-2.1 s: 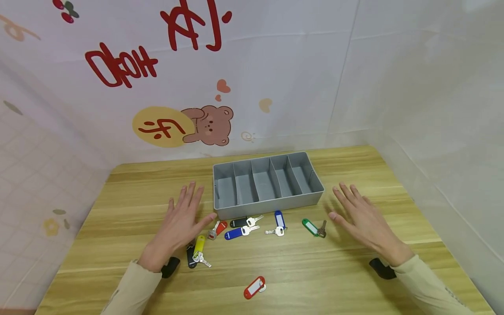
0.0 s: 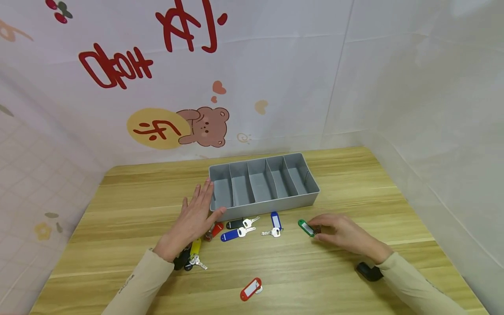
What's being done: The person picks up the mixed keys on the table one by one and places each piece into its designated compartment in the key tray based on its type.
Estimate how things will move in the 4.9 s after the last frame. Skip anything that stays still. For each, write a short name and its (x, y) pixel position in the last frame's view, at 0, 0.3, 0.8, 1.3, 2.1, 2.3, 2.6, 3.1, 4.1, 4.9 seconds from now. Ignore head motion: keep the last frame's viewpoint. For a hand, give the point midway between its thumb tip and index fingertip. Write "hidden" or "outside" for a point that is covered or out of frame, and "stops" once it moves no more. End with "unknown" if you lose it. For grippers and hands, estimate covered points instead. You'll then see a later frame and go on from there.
key with green tag: (307, 228) (307, 228) (307, 227) (311, 225) (320, 213) (324, 202) (325, 192) (317, 178) (299, 177) (299, 181)
right hand: (312, 233) (314, 237) (314, 237) (318, 232) (327, 210) (332, 199) (333, 188) (324, 174) (304, 169) (302, 175)

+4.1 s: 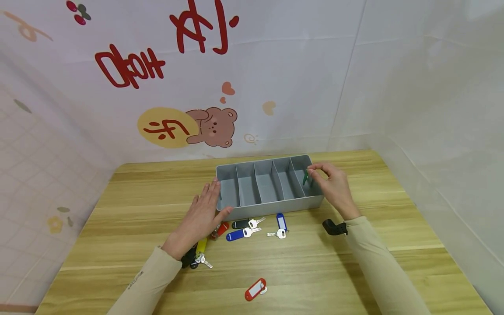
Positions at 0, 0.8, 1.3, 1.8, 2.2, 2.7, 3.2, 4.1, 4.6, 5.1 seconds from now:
key with green tag: (306, 179) (306, 183) (307, 191) stops
key with red tag: (256, 290) (256, 290) (256, 290) (256, 290) (256, 290) (256, 290) (256, 290) (254, 286) (257, 280) (267, 262)
right hand: (310, 171) (309, 177) (309, 172) (306, 181) (290, 208) (269, 245) (258, 280) (263, 290) (265, 285) (271, 266)

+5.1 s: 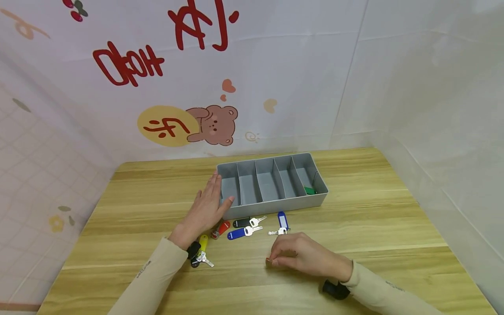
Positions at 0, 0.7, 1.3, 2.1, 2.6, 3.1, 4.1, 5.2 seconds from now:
key with red tag: (269, 262) (284, 241) (296, 206) (297, 185) (294, 180) (293, 180) (288, 185) (288, 185)
right hand: (273, 266) (285, 240) (300, 204) (300, 179) (296, 174) (294, 174) (291, 172) (299, 197)

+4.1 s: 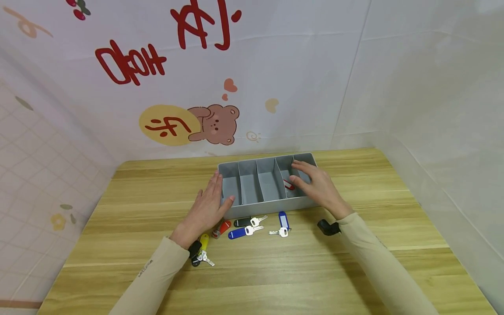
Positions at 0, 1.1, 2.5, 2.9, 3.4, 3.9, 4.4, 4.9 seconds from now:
right hand: (293, 172) (300, 197) (287, 227) (287, 229) stops

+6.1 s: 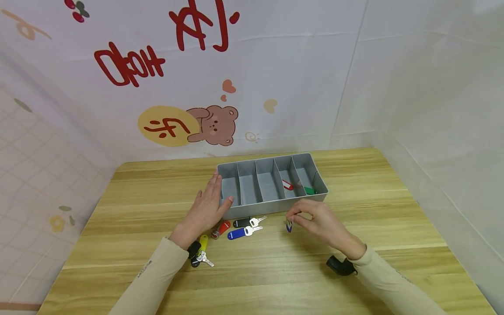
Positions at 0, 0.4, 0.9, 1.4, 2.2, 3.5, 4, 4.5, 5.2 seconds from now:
key with blue tag: (289, 225) (289, 217) (290, 206) (285, 193) (279, 182) (272, 185) stops
right hand: (290, 221) (291, 214) (292, 203) (287, 188) (279, 174) (270, 179) (269, 175) (277, 170) (304, 177)

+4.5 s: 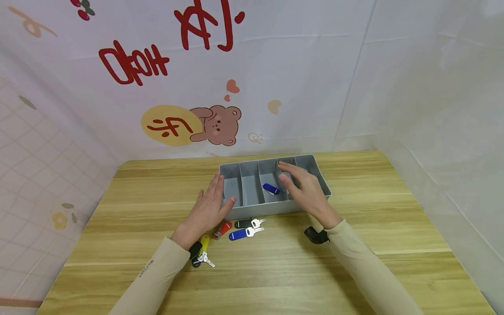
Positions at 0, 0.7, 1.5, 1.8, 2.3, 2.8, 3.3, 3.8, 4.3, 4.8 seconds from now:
right hand: (280, 172) (307, 179) (321, 182) stops

